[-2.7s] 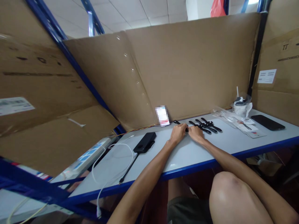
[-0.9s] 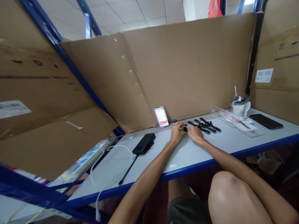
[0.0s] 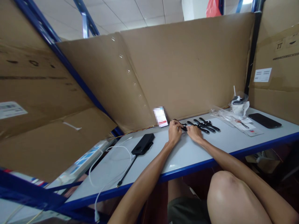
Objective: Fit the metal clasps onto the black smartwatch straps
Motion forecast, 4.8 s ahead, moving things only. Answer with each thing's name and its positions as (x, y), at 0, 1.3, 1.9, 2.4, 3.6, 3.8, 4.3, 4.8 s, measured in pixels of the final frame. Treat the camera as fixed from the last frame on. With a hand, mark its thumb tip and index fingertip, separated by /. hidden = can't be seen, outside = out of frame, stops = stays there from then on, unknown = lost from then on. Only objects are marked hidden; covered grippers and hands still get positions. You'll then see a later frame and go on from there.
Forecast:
left hand: (179, 127)/(184, 127) (181, 126)/(187, 125) (180, 127)/(186, 127) (180, 127)/(185, 128) (178, 120)/(178, 127) (181, 121)/(183, 130) (185, 127)/(184, 129) (185, 124)/(186, 130)

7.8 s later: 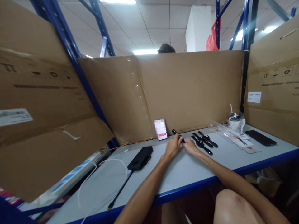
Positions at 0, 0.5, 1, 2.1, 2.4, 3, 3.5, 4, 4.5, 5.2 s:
right hand: (183, 142)/(184, 147) (187, 144)/(186, 146) (186, 145)/(186, 145) (186, 145)/(186, 146) (187, 144)/(187, 146) (187, 146)/(187, 146) stops

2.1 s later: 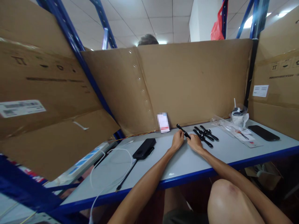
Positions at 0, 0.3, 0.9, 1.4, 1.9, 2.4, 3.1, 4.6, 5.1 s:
black smartwatch with strap: (186, 134) (187, 134) (187, 134) (187, 134) (187, 135) (186, 135) (186, 136) (211, 130) (213, 131)
left hand: (183, 132)/(185, 135) (186, 134)/(186, 134) (186, 134)/(186, 134) (186, 134)/(185, 134) (185, 135)/(185, 134) (183, 135)/(183, 134) (182, 136)/(182, 138) (187, 140)/(187, 138) (185, 139)/(186, 138)
right hand: (188, 138)/(188, 139) (189, 137)/(189, 139) (188, 139)/(188, 139) (189, 140)/(188, 140) (189, 140)/(188, 140) (189, 140)/(188, 140) (188, 140)/(188, 141) (210, 130)/(210, 128) (207, 143)/(205, 142)

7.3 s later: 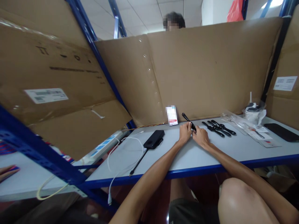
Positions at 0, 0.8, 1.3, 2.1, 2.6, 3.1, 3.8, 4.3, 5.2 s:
left hand: (190, 122)/(192, 129) (194, 125)/(193, 125) (190, 125)/(190, 126) (192, 127)/(193, 128) (192, 128)/(192, 128) (193, 129)/(192, 129) (192, 130)/(192, 129) (190, 127)/(190, 129) (193, 129)/(192, 130)

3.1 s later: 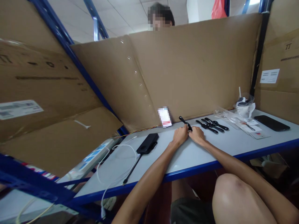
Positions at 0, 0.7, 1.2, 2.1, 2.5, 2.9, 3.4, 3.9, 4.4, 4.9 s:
black smartwatch with strap: (189, 126) (188, 127) (187, 128) (189, 127) (187, 128) (188, 128) (189, 127) (194, 123) (212, 115) (220, 120)
right hand: (191, 131)/(191, 131) (191, 132)/(191, 132) (190, 133)/(190, 133) (190, 132)/(191, 132) (190, 133)/(190, 133) (190, 133)/(191, 133) (192, 132)/(193, 132) (196, 127)/(196, 126) (215, 115)/(216, 117) (223, 121)/(223, 121)

